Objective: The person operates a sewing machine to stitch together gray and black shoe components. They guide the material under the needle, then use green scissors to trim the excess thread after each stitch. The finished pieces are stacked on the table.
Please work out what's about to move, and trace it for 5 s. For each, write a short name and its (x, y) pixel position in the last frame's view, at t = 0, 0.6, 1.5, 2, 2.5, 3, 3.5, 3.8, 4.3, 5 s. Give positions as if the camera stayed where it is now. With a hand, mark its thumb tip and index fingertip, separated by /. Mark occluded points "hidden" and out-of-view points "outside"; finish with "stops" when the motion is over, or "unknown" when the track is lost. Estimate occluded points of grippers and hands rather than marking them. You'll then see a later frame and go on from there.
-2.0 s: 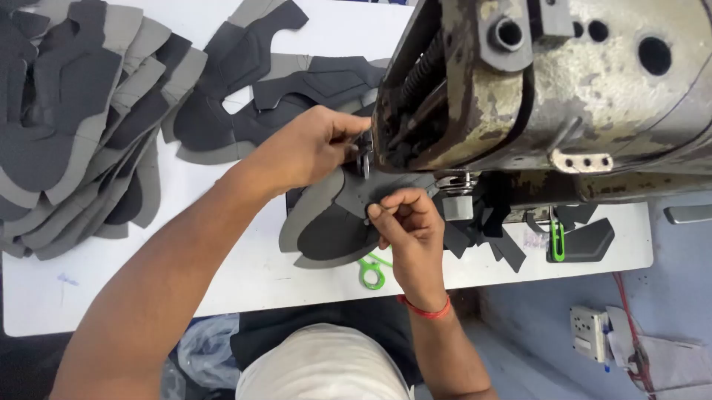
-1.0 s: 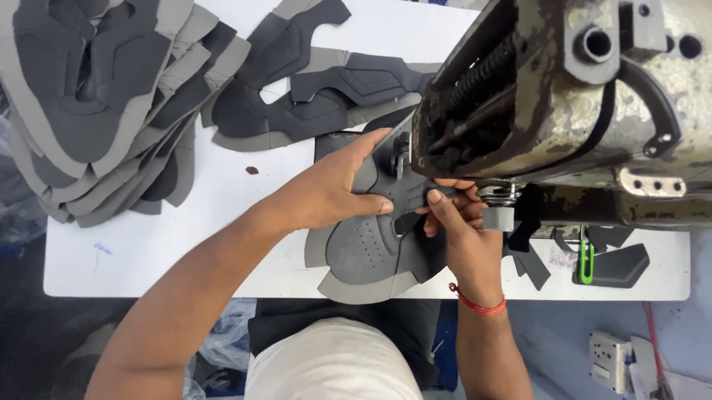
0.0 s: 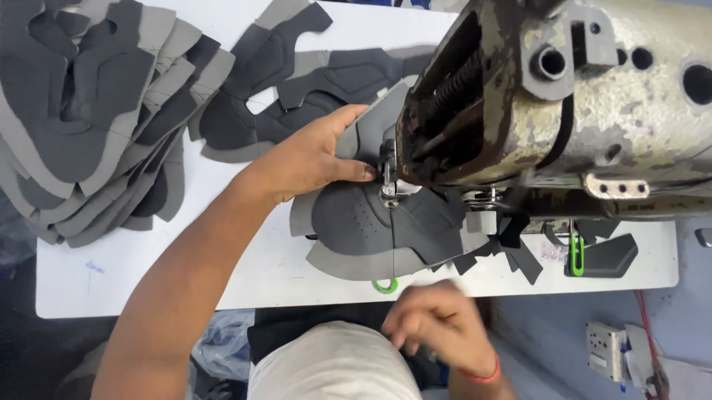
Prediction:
gray and black shoe upper: (380, 209) (390, 211) (384, 174) (389, 164) (384, 168) (376, 172) (378, 164) (381, 162) (390, 157) (346, 187)
green-handled scissors: (385, 283) (385, 283) (385, 283) (385, 283) (385, 283) (385, 283) (385, 283) (385, 283) (365, 259) (289, 257)
gray and black shoe upper: (343, 78) (343, 78) (343, 78) (343, 78) (343, 78) (343, 78) (343, 78) (343, 78) (285, 102) (173, 250)
left hand: (374, 180)/(382, 115) (379, 181)/(388, 106) (377, 176)/(368, 147) (385, 177)/(365, 157) (381, 180)/(374, 157) (374, 184)/(378, 178) (378, 180)/(372, 178) (377, 175)/(373, 184) (328, 112)/(326, 87) (212, 219)/(213, 196)
right hand: (408, 317)/(394, 328) (409, 250)/(386, 258) (619, 275)/(592, 273) unknown

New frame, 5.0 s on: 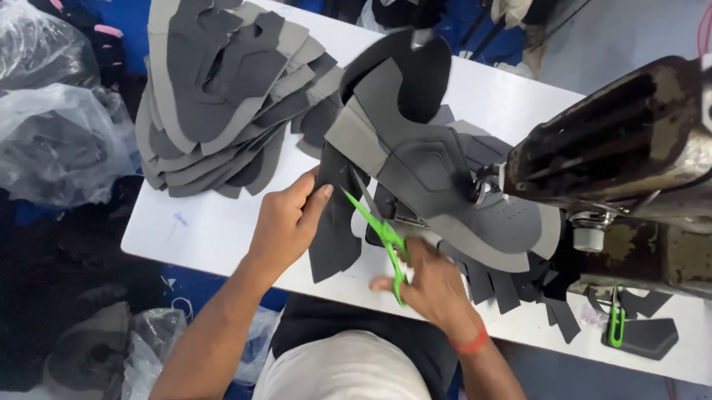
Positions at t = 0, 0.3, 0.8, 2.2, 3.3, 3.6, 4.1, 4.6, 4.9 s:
gray and black shoe upper: (447, 187) (447, 187) (447, 187) (459, 181) (445, 152) (440, 150) (436, 156) (436, 142) (438, 135)
green-handled scissors: (388, 236) (359, 233) (357, 240) (405, 257) stops
gray and black shoe upper: (337, 194) (315, 183) (317, 163) (415, 74) stops
left hand: (328, 188)/(330, 170) (296, 199)/(298, 180) (274, 208)/(272, 174) (459, 197)/(454, 195) (464, 170)/(464, 169) (463, 172)/(461, 172) (473, 173)/(472, 182) (476, 169)/(474, 171) (475, 164)/(477, 163)
right hand: (372, 288)/(404, 255) (340, 286)/(379, 252) (412, 297)/(349, 309) (488, 244)/(511, 217) (508, 203)/(508, 199) (526, 216)/(515, 191) (529, 212)/(513, 209) (514, 171)/(503, 149) (528, 164)/(504, 145)

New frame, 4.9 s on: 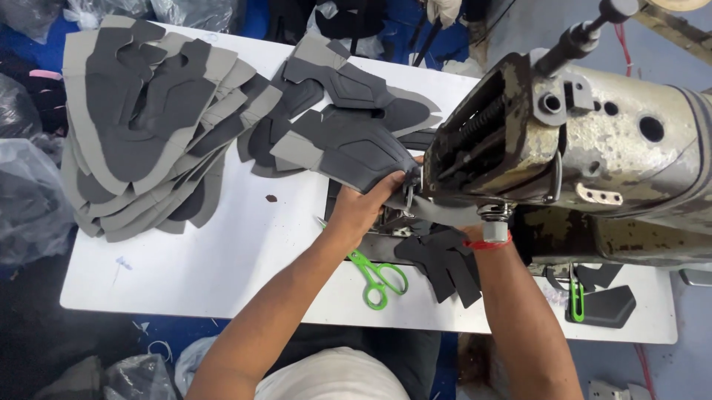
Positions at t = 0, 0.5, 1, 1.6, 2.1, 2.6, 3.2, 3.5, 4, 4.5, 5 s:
gray and black shoe upper: (365, 153) (357, 151) (360, 151) (352, 166) (362, 159) stops
gray and black shoe upper: (136, 106) (136, 106) (136, 106) (136, 106) (121, 112) (115, 95) (216, 292) (442, 323) (437, 320) (459, 313) (460, 318)
small black overlay piece: hidden hidden hidden hidden hidden (448, 303) (324, 363) (414, 359) (565, 353) (431, 314) (429, 316)
left hand: (400, 176)/(404, 175) (396, 172)/(395, 171) (398, 176)/(399, 177) (378, 199)/(375, 219) (126, 139)/(95, 140) (134, 126)/(66, 112) (174, 330)/(168, 285) (352, 386)/(359, 340) (406, 341)/(405, 314) (406, 323)/(419, 313) (428, 341)/(426, 320)
right hand: (453, 169)/(433, 153) (506, 167)/(492, 156) (453, 200)/(449, 204) (405, 264)/(412, 242) (471, 260)/(480, 254) (459, 321)/(462, 317) (338, 370)/(322, 346) (454, 358)/(459, 337) (528, 379)/(547, 366) (433, 354)/(436, 333) (429, 356)/(434, 337)

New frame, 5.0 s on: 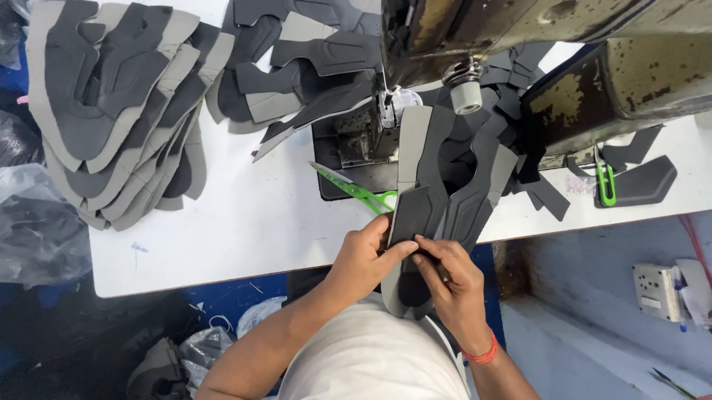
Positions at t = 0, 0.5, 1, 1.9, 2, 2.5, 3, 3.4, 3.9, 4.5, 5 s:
gray and black shoe upper: (443, 213) (415, 210) (368, 215) (375, 212) (375, 213) (379, 216) (363, 218) (409, 209) (416, 205) stops
small black overlay piece: (409, 220) (388, 242) (340, 234) (336, 226) (336, 227) (339, 235) (322, 247) (345, 217) stops
left hand: (412, 245)/(408, 225) (385, 259)/(382, 243) (346, 246)/(346, 233) (344, 242)/(340, 232) (345, 242)/(340, 232) (356, 259)/(358, 250) (352, 267)/(350, 251) (385, 245)/(383, 238) (389, 241)/(385, 232) (391, 242)/(390, 233) (393, 242)/(392, 235)
right hand: (416, 260)/(417, 239) (444, 248)/(443, 227) (400, 246)/(386, 229) (383, 258)/(381, 233) (383, 258)/(381, 234) (386, 261)/(385, 242) (414, 249)/(432, 223) (462, 239)/(466, 207) (465, 238)/(468, 207) (466, 238)/(472, 207) (466, 236)/(472, 202)

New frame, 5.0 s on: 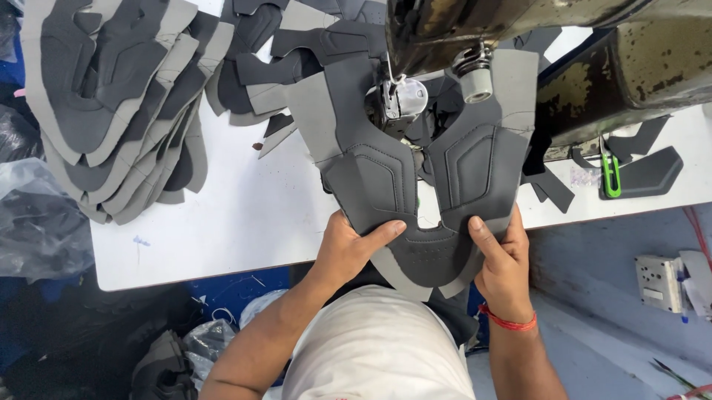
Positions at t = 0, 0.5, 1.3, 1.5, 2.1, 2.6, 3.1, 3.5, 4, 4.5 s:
gray and black shoe upper: (423, 191) (410, 187) (432, 214) (439, 214) (442, 210) (424, 203) (415, 189) (414, 182) (393, 157) (391, 139)
small black overlay piece: (354, 198) (353, 202) (396, 237) (404, 232) (409, 225) (395, 230) (386, 220) (385, 216) (366, 174) (370, 145)
left hand: (400, 227)/(399, 219) (399, 229)/(399, 216) (422, 265)/(421, 251) (429, 266)/(430, 253) (422, 209)/(404, 203) (391, 192)/(390, 195) (383, 177)/(384, 182) (381, 169)/(381, 172) (369, 119)/(368, 131) (365, 87)/(350, 106)
right hand: (476, 219)/(482, 184) (482, 211)/(483, 190) (440, 267)/(442, 242) (448, 264)/(453, 247) (445, 258)/(448, 238) (433, 261)/(441, 244) (429, 255)/(438, 242) (421, 249)/(431, 235) (396, 207)/(434, 141) (404, 170)/(442, 98)

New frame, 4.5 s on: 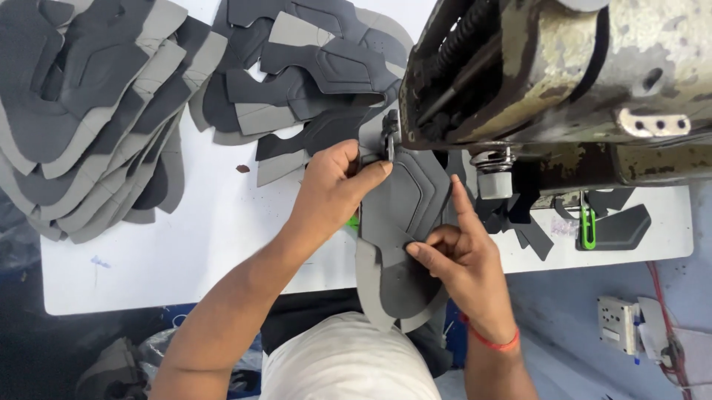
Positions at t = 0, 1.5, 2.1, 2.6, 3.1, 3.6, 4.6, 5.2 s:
gray and black shoe upper: (406, 217) (409, 200) (386, 191) (379, 184) (370, 191) (368, 187) (390, 189) (390, 174)
small black overlay piece: (384, 220) (383, 178) (385, 178) (378, 165) (369, 163) (367, 141) (379, 115) (351, 109)
left hand: (387, 165)/(369, 180) (382, 197)/(365, 151) (374, 168)/(372, 119) (382, 190)/(372, 126) (378, 191)/(384, 129) (373, 168)/(396, 123) (385, 143)/(402, 100) (373, 147)/(364, 109)
right hand: (416, 247)/(458, 178) (425, 202)/(436, 179) (404, 196)/(417, 163) (403, 188)/(418, 155) (420, 174)/(424, 157) (420, 162)/(420, 162) (392, 227)/(373, 230) (464, 213)/(463, 229)

